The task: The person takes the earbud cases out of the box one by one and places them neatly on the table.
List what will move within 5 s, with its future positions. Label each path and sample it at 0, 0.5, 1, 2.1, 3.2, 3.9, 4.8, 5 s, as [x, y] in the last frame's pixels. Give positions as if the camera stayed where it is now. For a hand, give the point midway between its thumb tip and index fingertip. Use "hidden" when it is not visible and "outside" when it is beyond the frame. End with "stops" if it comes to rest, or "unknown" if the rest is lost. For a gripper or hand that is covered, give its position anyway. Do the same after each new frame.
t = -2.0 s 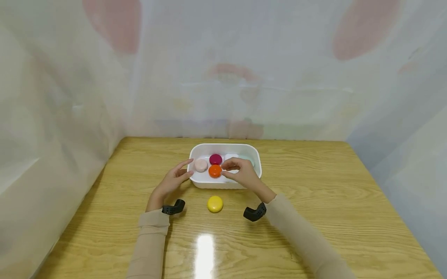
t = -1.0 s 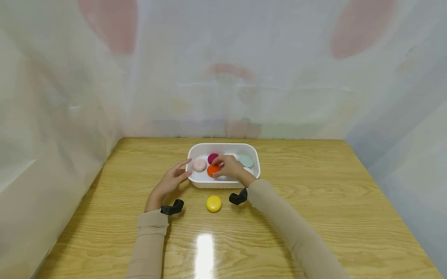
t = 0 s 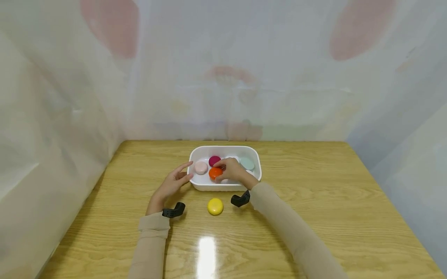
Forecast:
orange round earbud case: [216, 174] [217, 170] [223, 178] [232, 206] stops
right hand: [212, 174] [215, 170] [221, 179] [230, 208] [232, 206] [238, 186] [217, 173] [208, 172]

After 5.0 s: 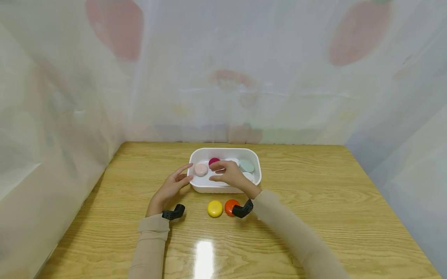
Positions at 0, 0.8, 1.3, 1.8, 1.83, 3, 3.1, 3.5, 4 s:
pale pink round earbud case: [200, 170] [201, 169] [200, 170] [200, 172] [200, 171] [211, 170] [213, 173] [224, 183] [240, 199]
right hand: [208, 174] [196, 168] [196, 170] [196, 172] [196, 171] [208, 172] [211, 174] [223, 185] [239, 201]

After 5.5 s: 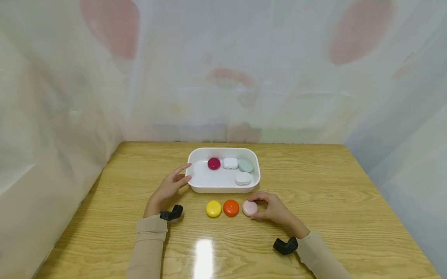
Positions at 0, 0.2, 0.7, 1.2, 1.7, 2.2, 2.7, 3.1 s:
right hand: [248, 210] [248, 210] [249, 206] [245, 195] [230, 179] [216, 170] [209, 162] [209, 161]

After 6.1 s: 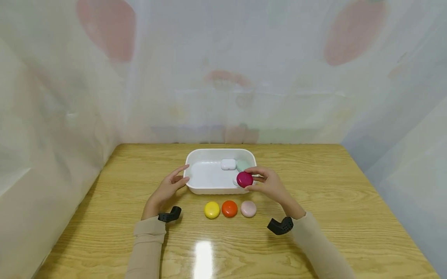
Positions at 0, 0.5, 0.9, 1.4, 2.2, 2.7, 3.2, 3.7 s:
magenta round earbud case: [244, 179] [260, 192] [264, 202] [265, 208] [261, 210] stops
left hand: [187, 172] [186, 172] [186, 172] [186, 172] [186, 173] [190, 172] [191, 171] [207, 161]
right hand: [244, 181] [259, 195] [263, 204] [264, 210] [260, 211] [260, 179] stops

